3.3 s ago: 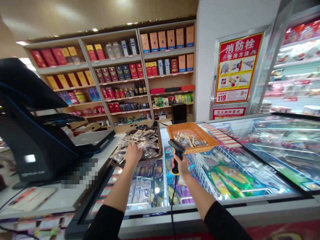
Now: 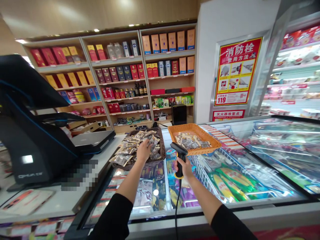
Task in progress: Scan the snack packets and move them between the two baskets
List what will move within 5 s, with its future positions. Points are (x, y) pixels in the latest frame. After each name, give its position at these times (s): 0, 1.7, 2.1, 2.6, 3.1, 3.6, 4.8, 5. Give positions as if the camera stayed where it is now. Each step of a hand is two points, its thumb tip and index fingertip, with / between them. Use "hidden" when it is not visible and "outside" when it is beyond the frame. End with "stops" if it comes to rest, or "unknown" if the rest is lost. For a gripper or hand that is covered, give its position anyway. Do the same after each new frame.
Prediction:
black and yellow barcode scanner: (180, 157) (202, 150) (182, 154) (178, 159) (178, 156) (179, 156) (194, 151) (200, 150)
small snack packet: (152, 141) (184, 139) hidden hidden hidden hidden hidden hidden
small snack packet: hidden hidden hidden (145, 139) (154, 144) (155, 142) (158, 133) (176, 136)
left hand: (151, 144)/(150, 144) (185, 145)/(186, 141) (157, 145)/(156, 142) (149, 140)/(147, 141) (157, 145)/(156, 145) (158, 147)/(157, 145) (160, 139)/(160, 137) (175, 141)/(174, 140)
right hand: (176, 157)/(179, 160) (199, 149)/(200, 153) (178, 155)/(180, 156) (175, 159)/(177, 160) (174, 160)/(176, 160) (175, 159)/(177, 161) (191, 150)/(192, 154) (197, 149)/(198, 154)

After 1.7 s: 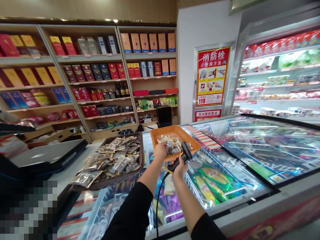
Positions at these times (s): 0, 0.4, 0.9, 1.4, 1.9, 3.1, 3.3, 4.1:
black and yellow barcode scanner: (183, 156) (162, 163) (157, 169) (158, 165) (158, 166) (174, 157) (181, 156) (166, 160)
small snack packet: hidden hidden (121, 149) (132, 153) (133, 151) (137, 141) (157, 142) hidden
left hand: (168, 150)/(168, 147) (136, 154)/(135, 151) (125, 150)/(124, 151) (135, 155)/(134, 154) (136, 156)/(135, 154) (138, 148)/(138, 145) (156, 148)/(155, 147) (136, 163)/(124, 163)
right hand: (180, 154)/(181, 158) (158, 165)/(160, 165) (154, 171)/(157, 170) (154, 171)/(156, 171) (154, 170)/(157, 172) (172, 157)/(173, 161) (178, 156)/(179, 160) (160, 163)/(163, 166)

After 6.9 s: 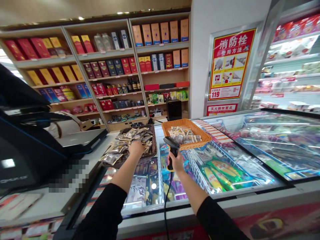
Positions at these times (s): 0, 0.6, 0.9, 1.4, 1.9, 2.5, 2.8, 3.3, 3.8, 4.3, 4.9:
black and yellow barcode scanner: (173, 149) (173, 152) (173, 152) (164, 156) (176, 148) (193, 145) (176, 148) (172, 152) (160, 155) (168, 154) (198, 146)
small snack packet: hidden (146, 146) (148, 148) (146, 144) (143, 138) (176, 136) hidden hidden hidden hidden hidden
small snack packet: hidden hidden hidden hidden hidden hidden hidden (147, 146) (144, 144) (144, 144) (184, 136)
left hand: (146, 147)/(142, 147) (144, 152)/(139, 143) (149, 152)/(148, 150) (148, 152)/(147, 147) (144, 144)/(144, 140) (177, 139)/(176, 134) (148, 145)/(146, 148) (149, 150)/(146, 149) (142, 141)/(143, 143) (141, 142)/(142, 142) (185, 135)/(185, 133)
right hand: (169, 151)/(172, 154) (169, 153)/(172, 156) (169, 153)/(171, 156) (161, 160)/(162, 162) (172, 150)/(174, 153) (190, 145)/(191, 149) (173, 149)/(175, 152) (168, 155)/(170, 156) (159, 164)/(160, 161) (164, 157)/(166, 159) (195, 145)/(193, 148)

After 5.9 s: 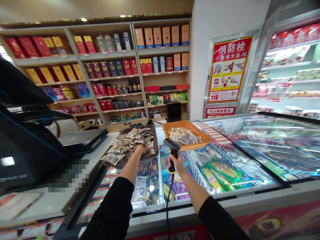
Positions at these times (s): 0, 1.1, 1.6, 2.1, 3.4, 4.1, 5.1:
black and yellow barcode scanner: (173, 151) (165, 153) (195, 146) (193, 145) (166, 153) (161, 155) (194, 144)
small snack packet: (146, 147) (145, 141) (183, 136) (186, 137) hidden hidden hidden
small snack packet: hidden hidden hidden hidden (140, 144) (141, 145) (184, 139)
left hand: (151, 149)/(147, 150) (146, 140)/(142, 140) (179, 135)/(178, 134) (177, 137)/(177, 133) (141, 144)/(139, 141) (139, 141)/(135, 141) (185, 138)/(184, 137)
right hand: (170, 154)/(172, 156) (164, 159)/(166, 159) (194, 144)/(193, 148) (190, 144)/(189, 147) (164, 160)/(165, 160) (160, 163)/(162, 163) (191, 143)/(190, 146)

